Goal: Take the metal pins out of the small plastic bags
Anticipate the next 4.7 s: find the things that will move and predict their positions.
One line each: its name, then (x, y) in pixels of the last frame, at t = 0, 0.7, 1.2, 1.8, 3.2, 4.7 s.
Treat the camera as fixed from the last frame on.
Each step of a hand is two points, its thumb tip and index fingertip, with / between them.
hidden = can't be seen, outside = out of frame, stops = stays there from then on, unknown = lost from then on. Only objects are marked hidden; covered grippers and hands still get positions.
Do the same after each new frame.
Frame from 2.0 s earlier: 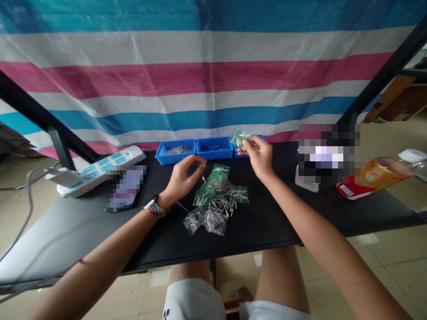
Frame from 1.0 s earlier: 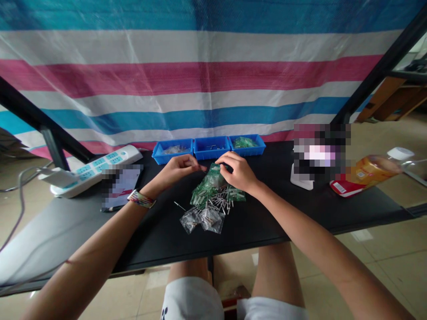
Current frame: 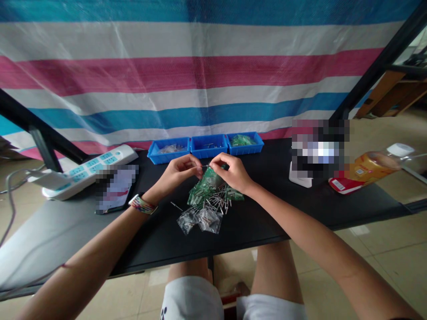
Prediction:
metal pin: (206, 165) (206, 165) (216, 144) hidden hidden hidden
small clear plastic bag: hidden hidden hidden (212, 178) (210, 162) (206, 163)
left hand: (204, 169)/(200, 169) (202, 163)/(198, 176) (208, 177)/(208, 175) (210, 181)/(210, 175) (201, 170)/(208, 164) (202, 171)/(207, 169)
right hand: (210, 165)/(211, 169) (211, 167)/(215, 165) (226, 149)/(223, 145) (222, 181)/(213, 177) (211, 163)/(214, 164) (210, 166)/(207, 162)

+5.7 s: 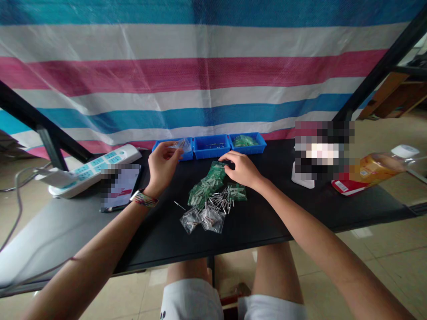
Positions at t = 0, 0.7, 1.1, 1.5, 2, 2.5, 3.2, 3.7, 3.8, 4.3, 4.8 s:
small green plastic bag: (218, 168) (222, 169) (229, 160) (214, 170) (209, 164) (209, 165) (250, 129) (247, 140) stops
small green plastic bag: hidden hidden hidden hidden hidden hidden (207, 187) (210, 181) (208, 175) (212, 162) (212, 162)
left hand: (183, 149)/(178, 145) (180, 153)/(175, 148) (187, 157)/(187, 150) (209, 179)/(216, 166) (205, 167)/(201, 174) (203, 167)/(207, 164) (212, 178)/(214, 173) (210, 177)/(212, 170) (209, 173)/(209, 168) (203, 164)/(207, 162) (206, 168)/(208, 165)
right hand: (226, 166)/(218, 163) (228, 170)/(226, 172) (233, 155)/(230, 157) (216, 161)/(215, 157) (212, 168)/(211, 160) (217, 159)/(212, 157) (250, 135)/(248, 132) (233, 155)/(227, 148) (226, 165)/(215, 156) (215, 164)/(210, 164) (219, 155)/(210, 161)

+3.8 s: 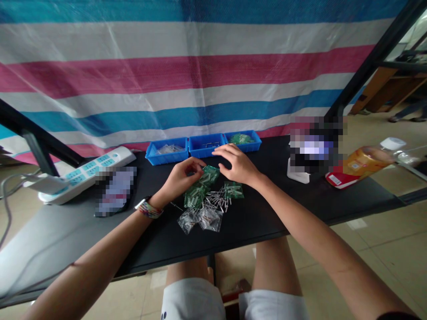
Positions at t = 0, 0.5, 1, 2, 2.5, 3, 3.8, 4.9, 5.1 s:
small green plastic bag: (204, 175) (207, 162) (207, 162) (240, 139) (240, 139) (240, 139) hidden hidden hidden
small green plastic bag: (211, 173) (211, 173) (211, 173) (212, 176) (204, 168) (207, 161) (225, 140) (240, 138) (240, 138)
small green plastic bag: hidden (197, 190) (197, 190) (197, 190) (197, 190) (197, 190) (197, 190) (198, 176) (197, 170)
small green plastic bag: hidden (190, 199) (190, 199) (190, 199) (190, 199) (190, 199) (190, 199) (192, 184) (189, 182)
left hand: (205, 172)/(205, 168) (198, 164)/(202, 162) (201, 168)/(203, 165) (209, 184)/(214, 173) (202, 166)/(203, 169) (199, 171)/(208, 161) (203, 173)/(203, 167) (200, 170)/(198, 165) (200, 166)/(197, 159)
right hand: (221, 164)/(210, 155) (210, 164)/(205, 164) (213, 155)/(205, 160) (248, 146)/(242, 141) (219, 164)/(211, 153) (209, 165)/(209, 150) (229, 142)/(230, 141) (212, 173)/(200, 167) (210, 175)/(195, 172)

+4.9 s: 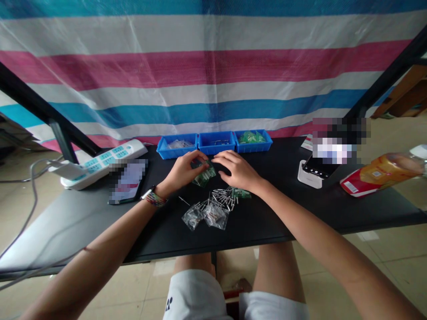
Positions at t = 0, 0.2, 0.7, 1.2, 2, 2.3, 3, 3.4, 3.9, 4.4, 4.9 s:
small green plastic bag: (206, 172) (206, 166) (219, 160) (216, 158) (251, 137) (251, 136) (251, 136) (251, 136) (251, 136) hidden hidden
small green plastic bag: (199, 180) (197, 177) (201, 177) (201, 177) (201, 176) (201, 170) (212, 162) (209, 154) (214, 159) (259, 128) (252, 136)
left hand: (208, 166)/(207, 161) (208, 162)/(205, 155) (204, 160)/(207, 146) (208, 162)/(207, 165) (196, 186)/(212, 170) (204, 177)/(211, 169) (204, 157)/(205, 149) (207, 162)/(207, 161) (211, 164)/(207, 154) (206, 159)/(207, 157) (202, 161)/(204, 159)
right hand: (220, 170)/(209, 163) (217, 171)/(203, 167) (217, 159)/(217, 156) (220, 154)/(214, 155) (254, 141)/(252, 133) (250, 144)/(254, 130) (213, 167)/(219, 164) (221, 154)/(218, 162) (213, 164)/(214, 164) (263, 131)/(260, 126) (215, 172)/(205, 175)

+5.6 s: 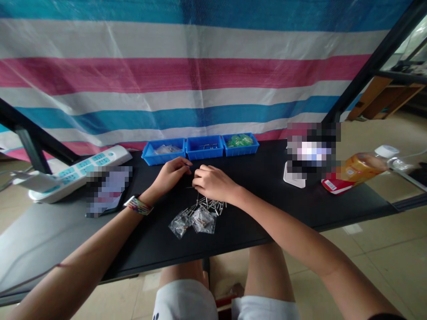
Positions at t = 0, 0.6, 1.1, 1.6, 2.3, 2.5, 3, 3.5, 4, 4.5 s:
metal pin: (191, 188) (200, 166) (200, 165) (201, 165) hidden hidden hidden hidden hidden hidden
metal pin: hidden (182, 194) (182, 194) (182, 194) (182, 194) (186, 187) (196, 171) (199, 167) (199, 165) (198, 168)
left hand: (191, 167)/(192, 166) (196, 168)/(195, 174) (196, 169)/(196, 171) (195, 167)/(196, 175) (191, 166)/(194, 170) (191, 164)/(193, 169) (194, 167)/(195, 173) (197, 169)/(194, 170) (198, 168)/(194, 170) (196, 167)/(192, 173)
right hand: (196, 185)/(197, 189) (202, 169)/(206, 165) (202, 163)/(207, 167) (204, 168)/(207, 166) (194, 186)/(189, 189) (184, 201)/(178, 205) (200, 167)/(200, 167) (203, 166)/(207, 166) (205, 166)/(208, 167) (204, 169)/(208, 166)

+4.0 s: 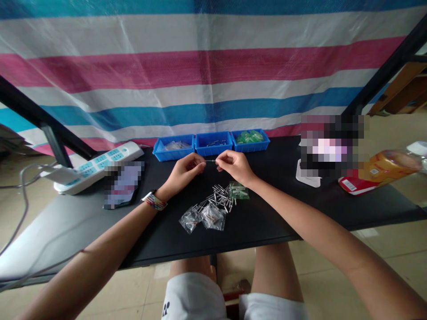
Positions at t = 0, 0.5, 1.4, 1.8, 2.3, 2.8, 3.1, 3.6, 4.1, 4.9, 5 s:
metal pin: hidden hidden hidden hidden (222, 183) (214, 163) (213, 167) (211, 164) (212, 164) (219, 140) hidden
right hand: (214, 162)/(217, 163) (213, 165)/(217, 162) (221, 178)/(215, 182) (226, 182)/(219, 188) (227, 179)/(223, 182) (220, 167)/(221, 163) (217, 169)/(216, 165) (215, 163)/(218, 163) (214, 165)/(219, 162) (225, 148)/(226, 145) (230, 145)/(228, 142)

